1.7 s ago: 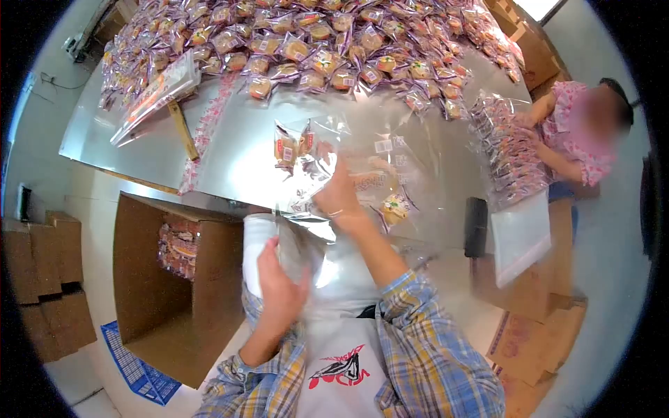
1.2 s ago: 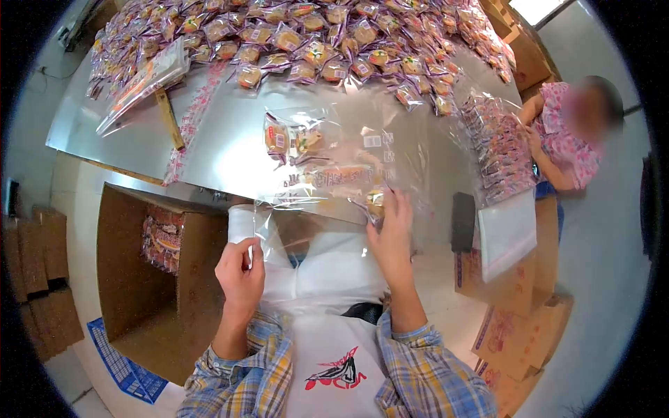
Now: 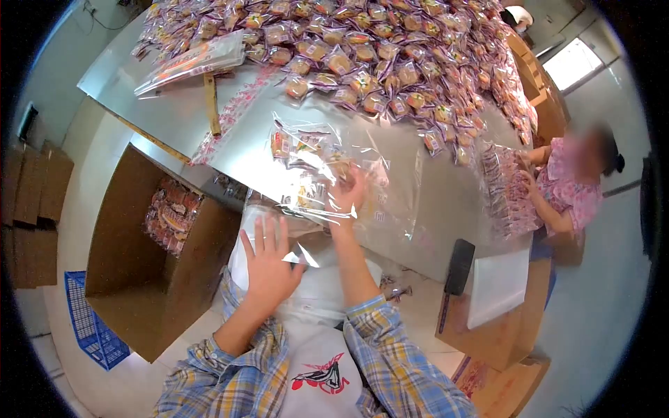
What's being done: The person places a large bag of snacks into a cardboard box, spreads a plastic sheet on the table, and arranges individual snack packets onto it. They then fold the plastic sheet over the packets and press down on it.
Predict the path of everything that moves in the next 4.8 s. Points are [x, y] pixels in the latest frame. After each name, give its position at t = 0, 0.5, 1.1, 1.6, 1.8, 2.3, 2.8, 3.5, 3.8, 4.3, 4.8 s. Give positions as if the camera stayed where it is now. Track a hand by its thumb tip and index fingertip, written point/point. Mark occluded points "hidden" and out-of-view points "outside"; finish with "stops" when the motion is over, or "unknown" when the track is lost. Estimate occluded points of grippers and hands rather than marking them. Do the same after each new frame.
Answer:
purple-edged snack packet: [280, 143] [280, 143] [297, 148] [293, 144] [289, 142] [283, 146] [279, 153] [281, 165] [276, 160] [283, 145] [283, 145]
purple-edged snack packet: [310, 146] [310, 153] [312, 154] [313, 154] [311, 149] [306, 146] [303, 151] [303, 158] [296, 158] [310, 145] [303, 146]
purple-edged snack packet: [341, 172] [341, 170] [346, 170] [341, 160] [335, 155] [329, 156] [325, 157] [322, 154] [319, 154] [327, 151] [327, 146]
left hand: [307, 255]/[282, 219] [311, 177]/[309, 154] [315, 163]/[291, 152] [320, 170]/[308, 151] [319, 167]/[309, 141] [311, 160]/[304, 148] [310, 171]/[298, 152] [295, 184]/[271, 182] [290, 166]/[269, 173] [296, 156]/[292, 156] [300, 155]/[286, 159]
right hand: [332, 174]/[352, 161] [334, 178]/[354, 164] [337, 178]/[355, 167] [328, 170]/[348, 156] [329, 171]/[345, 151] [330, 177]/[341, 156] [325, 176]/[336, 156] [323, 170]/[333, 158] [323, 173]/[333, 162] [329, 171]/[341, 157] [333, 172]/[343, 158]

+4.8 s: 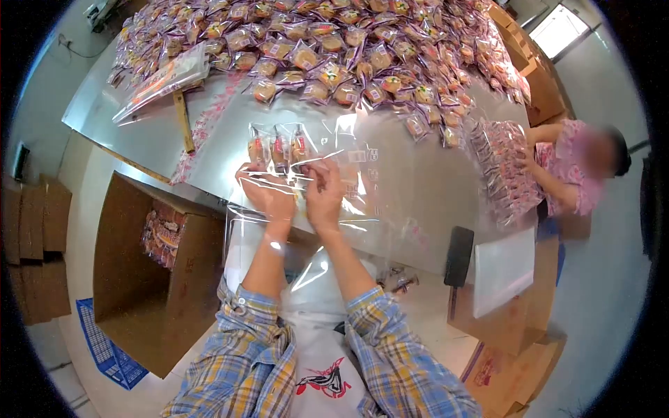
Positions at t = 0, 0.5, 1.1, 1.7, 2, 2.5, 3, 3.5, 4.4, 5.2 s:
clear printed plastic bag: [319, 190] [325, 188] [326, 190] [309, 185] stops
left hand: [269, 162]/[256, 168] [307, 174]/[307, 152] [311, 173]/[307, 146] [294, 165]/[296, 147] [296, 167]/[294, 146] [298, 165]/[295, 144] [300, 168]/[297, 148] [302, 171]/[299, 152] stops
right hand: [308, 174]/[317, 157] [314, 175]/[311, 160] [318, 257]/[313, 231] [293, 96]/[320, 47] [294, 92]/[310, 48] [288, 77]/[315, 42] [290, 76]/[314, 38] [296, 78]/[321, 38] [307, 68]/[324, 42] [314, 66]/[328, 45]

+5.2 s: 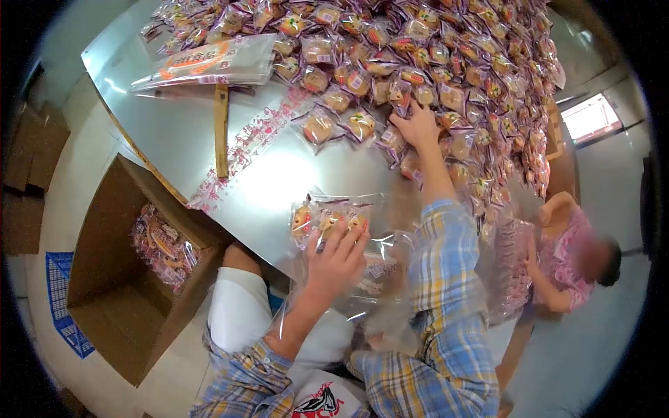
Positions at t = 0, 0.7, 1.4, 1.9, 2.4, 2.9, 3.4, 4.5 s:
clear printed plastic bag: [355, 270] [351, 265] [371, 267] [376, 272] [379, 285] [377, 281] [377, 284] [369, 267]
handful of purple snack packets: [400, 96] [400, 100] [504, 131] [519, 244] [450, 352] [385, 390] [369, 333] hidden
left hand: [357, 251]/[363, 231] [353, 251]/[362, 231] [358, 252]/[367, 235] [359, 253]/[370, 235] [405, 269]/[377, 242] [431, 251]/[371, 227] [425, 245]/[365, 225] [349, 249]/[358, 228]
right hand: [389, 119]/[410, 98] [394, 123]/[410, 100] [497, 133]/[507, 121] [540, 248]/[530, 226] [476, 366]/[471, 321] [422, 387]/[402, 374] [349, 360]/[350, 354] [372, 254]/[384, 228]

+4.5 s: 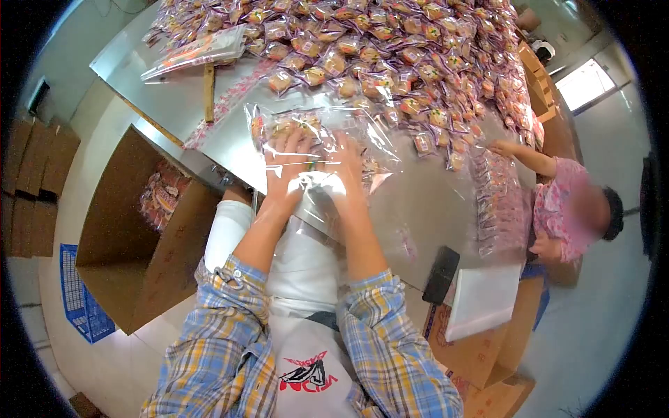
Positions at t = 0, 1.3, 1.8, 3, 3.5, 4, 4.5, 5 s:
clear printed plastic bag: [322, 172] [318, 172] [311, 170] [304, 176] [312, 174] [311, 175] [307, 173] [302, 170]
purple-edged snack packet: hidden [346, 147] [317, 126] [289, 130] [293, 118] [290, 121] stops
purple-edged snack packet: hidden [313, 167] [313, 167] hidden hidden hidden hidden [305, 154]
left hand: [303, 158]/[307, 138] [300, 137]/[302, 117] [289, 138]/[287, 118] [258, 150]/[236, 150] [265, 150]/[253, 148] [270, 143]/[264, 145] [301, 150]/[300, 131] [285, 145]/[291, 126]
right hand: [320, 158]/[326, 133] [337, 154]/[359, 132] [312, 135]/[325, 120] [294, 148]/[297, 127] [289, 155]/[307, 126] [293, 153]/[300, 131] [309, 158]/[315, 130] [311, 148]/[332, 137]

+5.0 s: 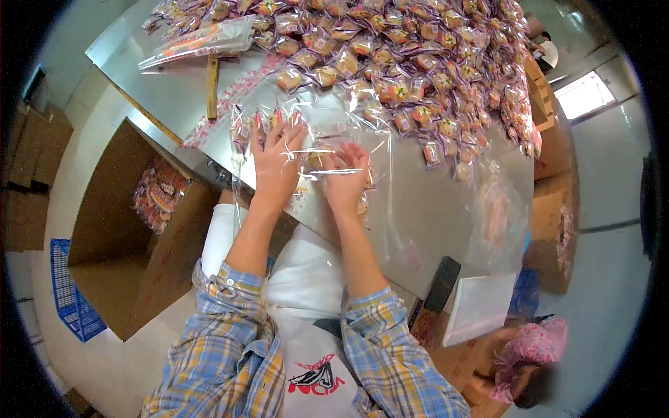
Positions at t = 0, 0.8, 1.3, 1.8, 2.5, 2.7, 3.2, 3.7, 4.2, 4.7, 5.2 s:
clear printed plastic bag: [314, 178] [302, 172] [308, 181] [317, 197] [311, 194] [308, 190] [308, 191] [308, 193] [314, 195] [309, 195] [308, 193]
purple-edged snack packet: [317, 160] [316, 140] [317, 136] [323, 151] [318, 147] stops
purple-edged snack packet: [362, 169] [362, 169] [355, 174] [346, 179] [343, 177] [365, 162] [341, 154] [333, 149] stops
purple-edged snack packet: [362, 207] [362, 207] [362, 207] [362, 207] [362, 207] [362, 207] [362, 207] [362, 207] [362, 207] [323, 204] [327, 167]
left hand: [297, 151]/[304, 130] [305, 143]/[303, 116] [322, 147]/[308, 132] [330, 164]/[320, 143] [323, 166]/[317, 145] [324, 166]/[317, 146] [325, 168]/[315, 146] [324, 174]/[332, 155] stops
right hand: [324, 155]/[346, 144] [310, 147]/[328, 111] [337, 160]/[343, 156] [340, 207]/[356, 175] [335, 175]/[352, 154] [354, 150]/[374, 136] [332, 167]/[350, 143] [336, 174]/[346, 143] [336, 242]/[355, 199] [340, 215]/[364, 193] [346, 192]/[372, 164]

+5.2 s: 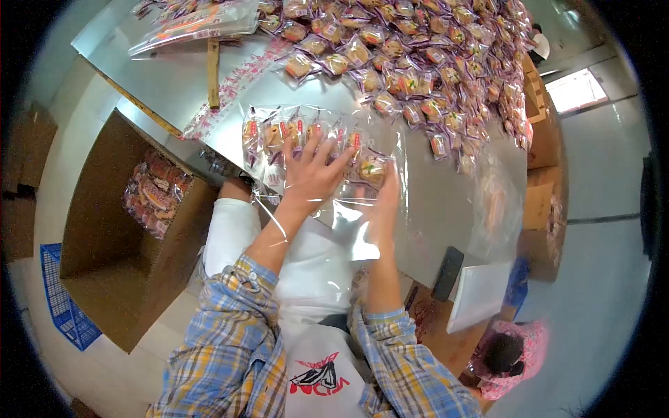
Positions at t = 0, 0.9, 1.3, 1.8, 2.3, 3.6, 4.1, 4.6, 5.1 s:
clear printed plastic bag: [324, 188] [324, 187] [323, 189] [321, 187] [318, 186] [315, 179] stops
purple-edged snack packet: [371, 168] [375, 146] [376, 148] [375, 147] stops
left hand: [341, 168]/[349, 153] [341, 168]/[350, 153] [334, 172]/[343, 169] [338, 180]/[341, 174] [339, 175]/[344, 169] [294, 157]/[280, 156] [317, 235]/[320, 211] [228, 233]/[222, 219] [257, 195]/[247, 176]
right hand: [364, 186]/[391, 159] [371, 161]/[385, 144] [369, 162]/[386, 148] [362, 162]/[385, 151] [351, 160]/[380, 146] [359, 160]/[366, 165] [321, 254]/[325, 234] [415, 131]/[445, 111] [358, 92]/[404, 68]

